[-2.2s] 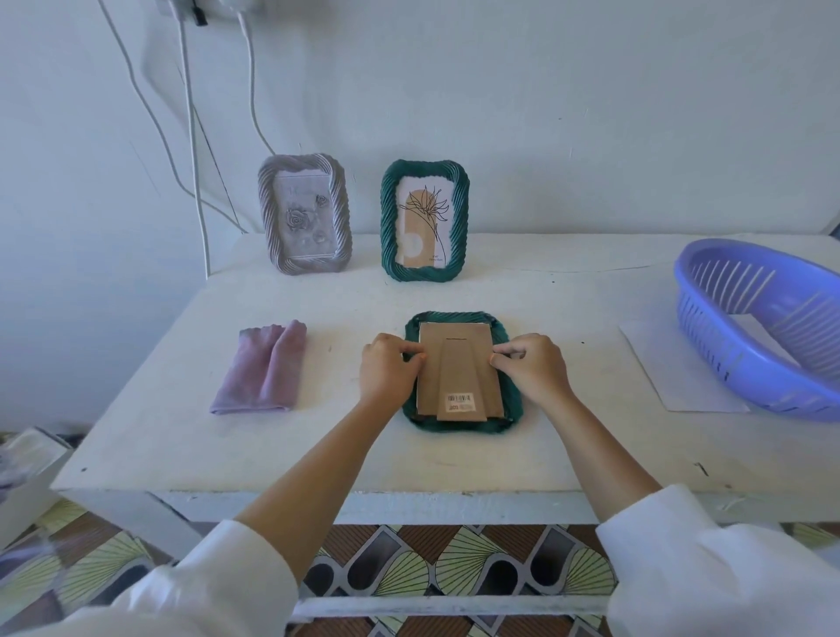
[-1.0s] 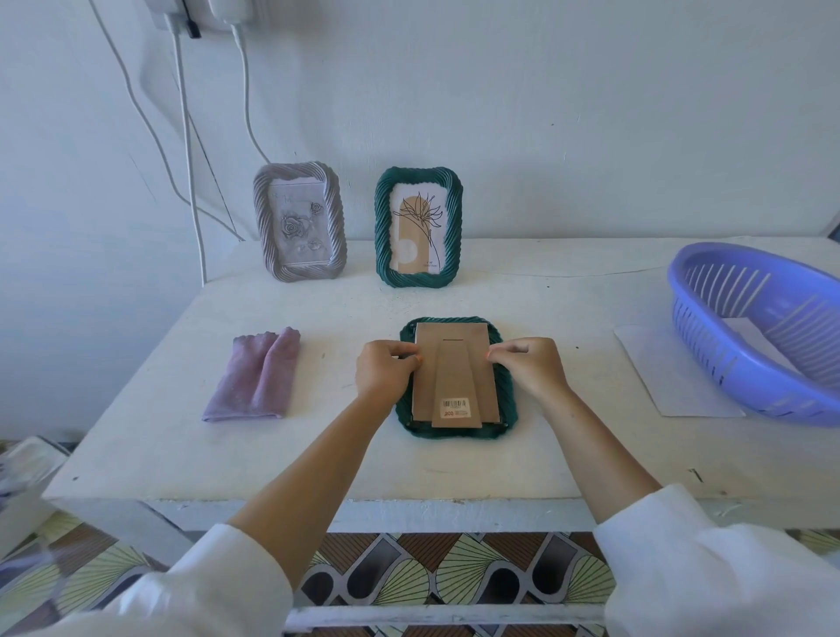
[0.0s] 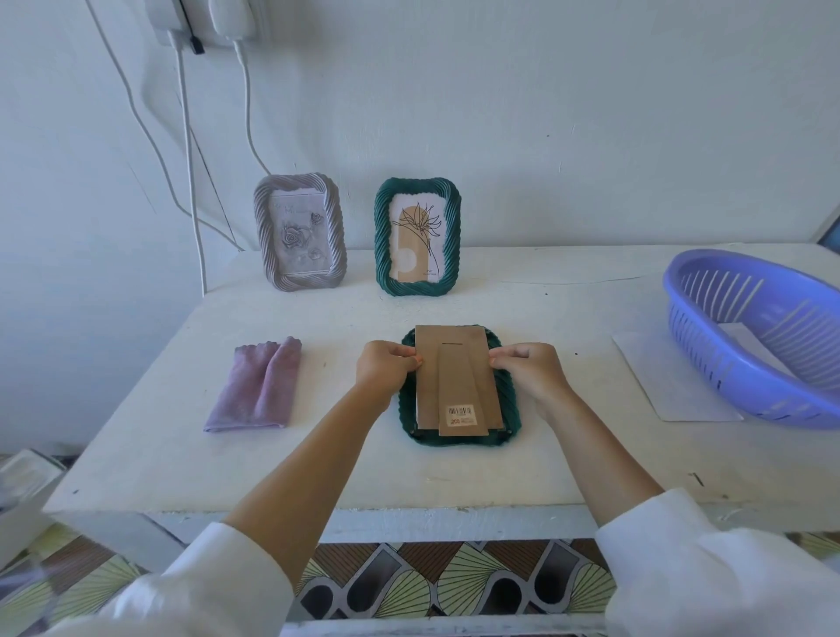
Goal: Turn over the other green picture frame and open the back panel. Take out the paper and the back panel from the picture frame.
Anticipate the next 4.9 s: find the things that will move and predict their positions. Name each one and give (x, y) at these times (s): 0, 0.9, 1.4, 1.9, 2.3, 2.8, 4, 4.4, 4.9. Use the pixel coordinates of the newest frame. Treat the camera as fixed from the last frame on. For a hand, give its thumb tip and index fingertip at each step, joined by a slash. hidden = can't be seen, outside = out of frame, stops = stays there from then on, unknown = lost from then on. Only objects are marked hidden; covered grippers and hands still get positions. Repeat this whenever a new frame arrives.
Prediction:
brown cardboard back panel: (457, 378) (363, 376) (356, 382) stops
white paper sheet: hidden (456, 380) (456, 380) (456, 380) (456, 380) (457, 377) (648, 378) (662, 376) (675, 380)
left hand: (418, 355)/(419, 353) (328, 361)/(330, 358) (309, 361)/(309, 358) (310, 359)/(317, 353) (418, 362)/(410, 389) (425, 370)/(425, 377) (622, 370)/(617, 372) (629, 368)/(629, 369) (641, 374)/(642, 374)
right hand: (490, 361)/(484, 354) (482, 381)/(479, 359) (482, 381)/(479, 358) (481, 382)/(480, 359) (481, 383)/(479, 360) (482, 375)/(480, 353) (704, 352)/(696, 310) (713, 342)/(698, 304) (713, 334)/(698, 296)

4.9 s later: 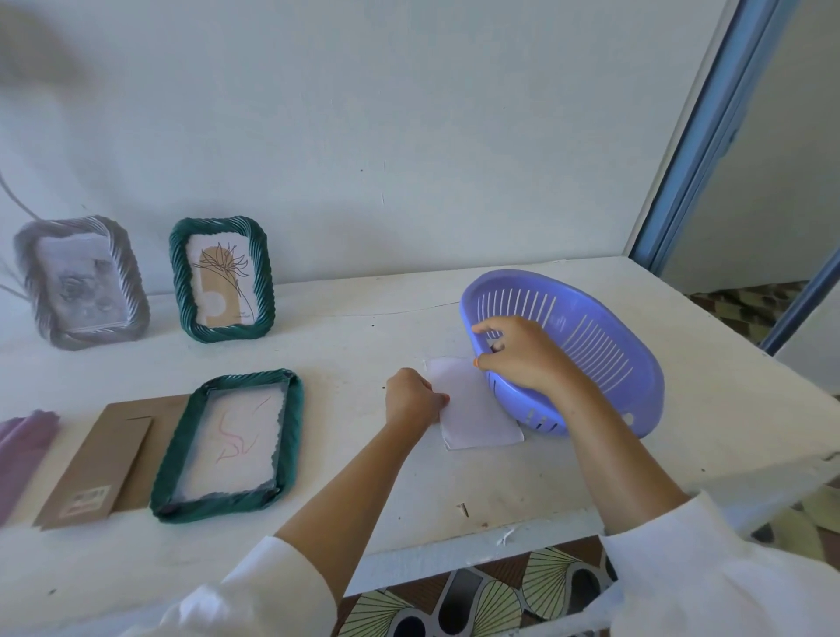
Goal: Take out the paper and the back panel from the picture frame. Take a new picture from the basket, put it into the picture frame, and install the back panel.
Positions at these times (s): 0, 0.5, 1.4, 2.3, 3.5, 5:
paper picture of a cat: (525, 370) (525, 370) (530, 375) (548, 318) (227, 444) (230, 444)
left hand: (440, 401)/(431, 404) (438, 350)/(436, 362) (483, 339)/(469, 320) (461, 301)/(455, 294) (191, 442)/(188, 435) (219, 445)/(209, 424)
right hand: (478, 359)/(471, 322) (483, 350)/(486, 329) (546, 393)/(568, 369) (555, 294)/(561, 301) (277, 420)/(289, 399) (275, 438)/(287, 399)

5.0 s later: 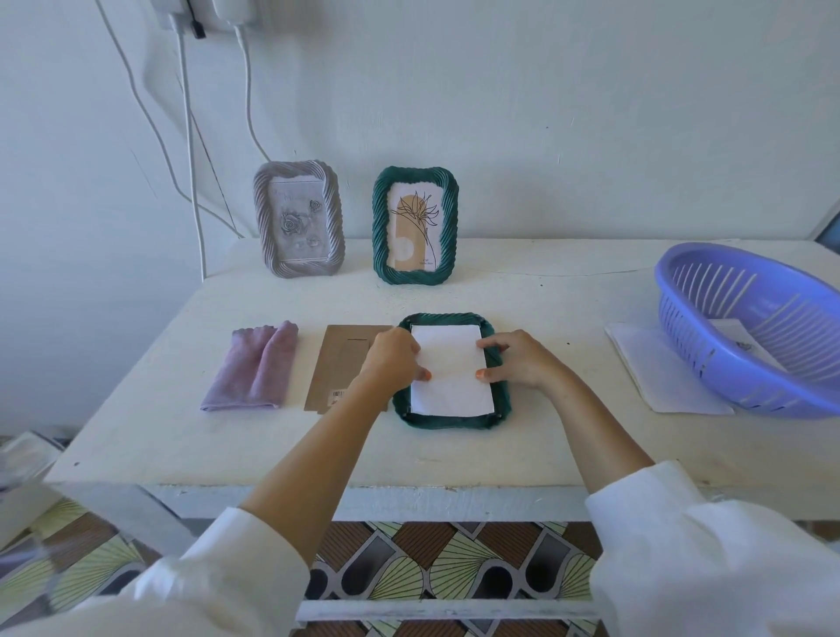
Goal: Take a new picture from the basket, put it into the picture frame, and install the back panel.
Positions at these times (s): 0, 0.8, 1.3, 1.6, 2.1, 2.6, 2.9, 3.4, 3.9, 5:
brown cardboard back panel: (344, 366) (344, 366) (344, 366) (344, 366) (344, 366) (344, 366) (355, 368) (350, 356) (421, 346) (445, 369)
left hand: (432, 371)/(414, 353) (432, 378)/(415, 346) (430, 375)/(413, 345) (429, 377)/(410, 346) (343, 341)/(338, 332) (359, 360)/(319, 362) (362, 362)/(315, 358) (357, 352)/(325, 342) (423, 341)/(383, 323) (427, 372)/(411, 372)
right hand: (474, 373)/(476, 342) (471, 390)/(472, 344) (480, 369)/(478, 342) (480, 371)/(477, 343) (480, 374)/(476, 347) (477, 371)/(475, 341) (479, 372)/(477, 342) (481, 373)/(477, 343) (482, 374)/(478, 345) (474, 371)/(476, 345)

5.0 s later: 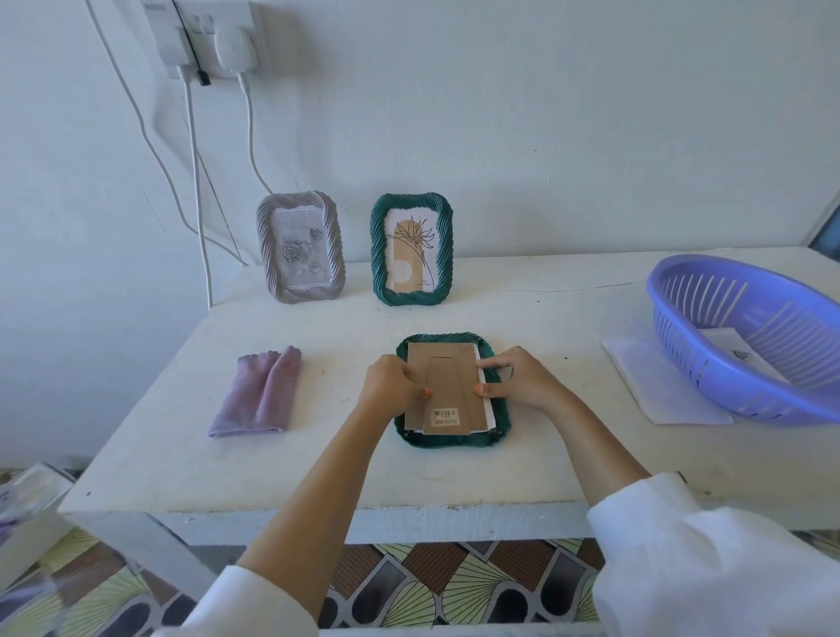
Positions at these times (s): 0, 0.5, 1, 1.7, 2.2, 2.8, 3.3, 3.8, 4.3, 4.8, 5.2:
left hand: (427, 392)/(411, 392) (426, 386)/(419, 382) (413, 385)/(413, 383) (400, 387)/(411, 388) (415, 407)/(409, 392) (406, 408)/(410, 397) (422, 438)/(419, 408) (417, 429)/(419, 400) (400, 338)/(399, 326) (412, 341)/(409, 333) (415, 346)/(412, 340)
right hand: (474, 389)/(475, 363) (472, 388)/(472, 368) (484, 388)/(472, 362) (477, 403)/(478, 363) (494, 422)/(485, 387) (484, 419)/(482, 382) (484, 427)/(481, 380) (479, 424)/(479, 371) (475, 334)/(475, 325) (468, 342)/(470, 333) (469, 342)/(469, 339)

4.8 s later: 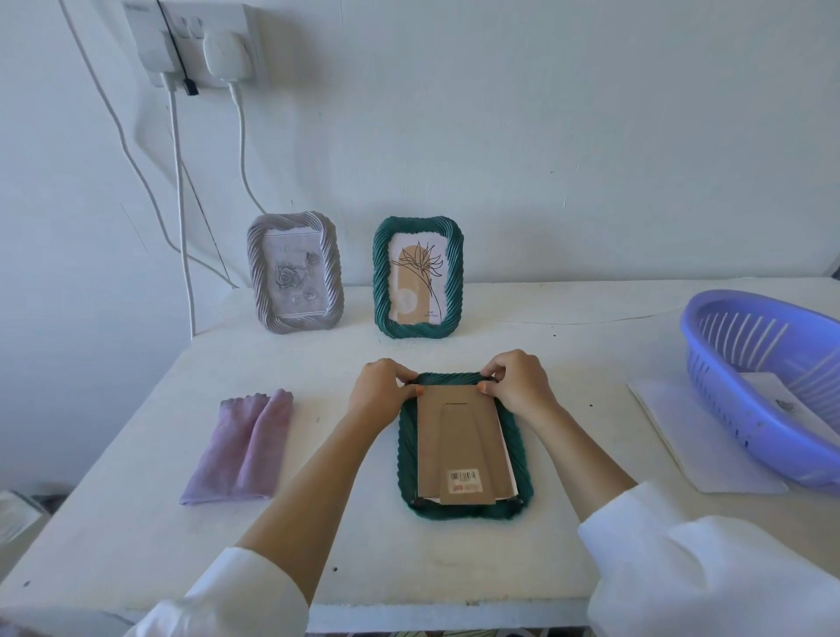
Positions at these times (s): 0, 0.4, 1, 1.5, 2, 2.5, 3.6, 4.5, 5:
green rope-edged picture frame: (463, 444) (463, 444) (463, 444) (463, 444) (463, 444) (463, 444) (463, 444) (506, 374) (444, 413)
brown cardboard back panel: (462, 443) (462, 443) (462, 443) (462, 443) (462, 443) (462, 443) (462, 443) (504, 374) hidden
left hand: (419, 382)/(414, 372) (422, 388)/(418, 380) (423, 384)/(423, 374) (429, 501)/(423, 484) (427, 497)/(422, 486) (426, 496)/(421, 490) (420, 462)/(421, 471) (455, 336)/(460, 345) (395, 379)/(397, 380)
right hand: (481, 384)/(483, 373) (482, 384)/(481, 380) (487, 383)/(483, 371) (518, 508)/(509, 485) (512, 505)/(504, 492) (506, 504)/(504, 492) (515, 464)/(510, 454) (513, 321)/(528, 347) (475, 391)/(473, 373)

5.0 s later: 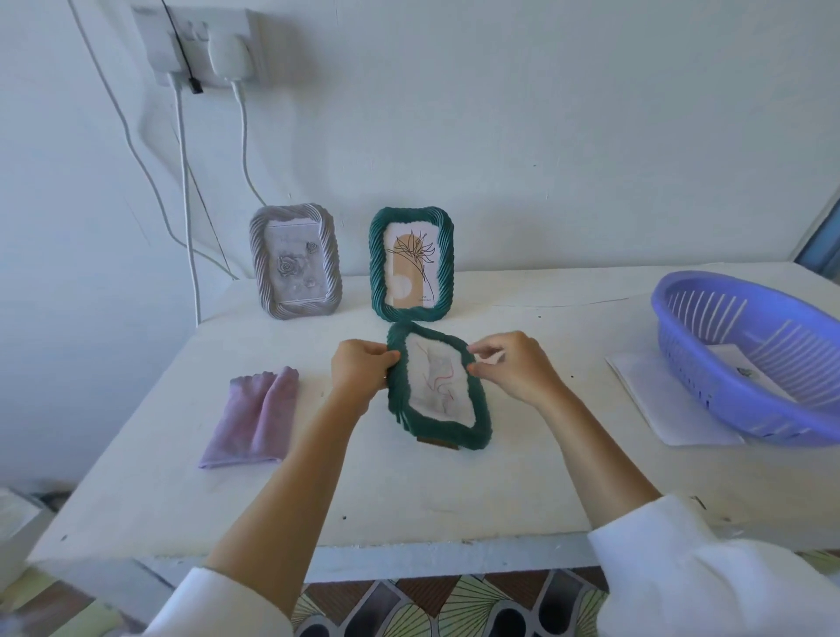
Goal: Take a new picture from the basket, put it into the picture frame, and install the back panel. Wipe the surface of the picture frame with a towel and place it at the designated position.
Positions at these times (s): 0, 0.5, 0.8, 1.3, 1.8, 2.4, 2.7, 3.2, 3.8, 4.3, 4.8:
green rope-edged picture frame: (438, 384) (441, 401) stops
paper picture of a cat: (440, 381) (441, 397) (439, 398) (430, 398) stops
folded pink towel: (253, 419) (253, 419) (253, 419) (253, 419) (266, 406) (484, 360) (463, 367) (447, 398) (443, 376) (464, 385) (476, 414)
left hand: (394, 354)/(396, 356) (389, 378)/(390, 391) (394, 381)/(393, 380) (288, 384)/(261, 376) (291, 386)/(278, 368) (454, 334)/(451, 327) (396, 385)/(390, 357) stops
right hand: (466, 362)/(464, 347) (470, 403)/(472, 374) (470, 403)/(472, 373) (484, 388)/(485, 362) (484, 387)/(483, 362) (483, 330)/(480, 310) (459, 347)/(458, 313) (428, 408)/(404, 385) (428, 375)/(402, 361) (462, 373)/(435, 360) (475, 409)/(447, 399)

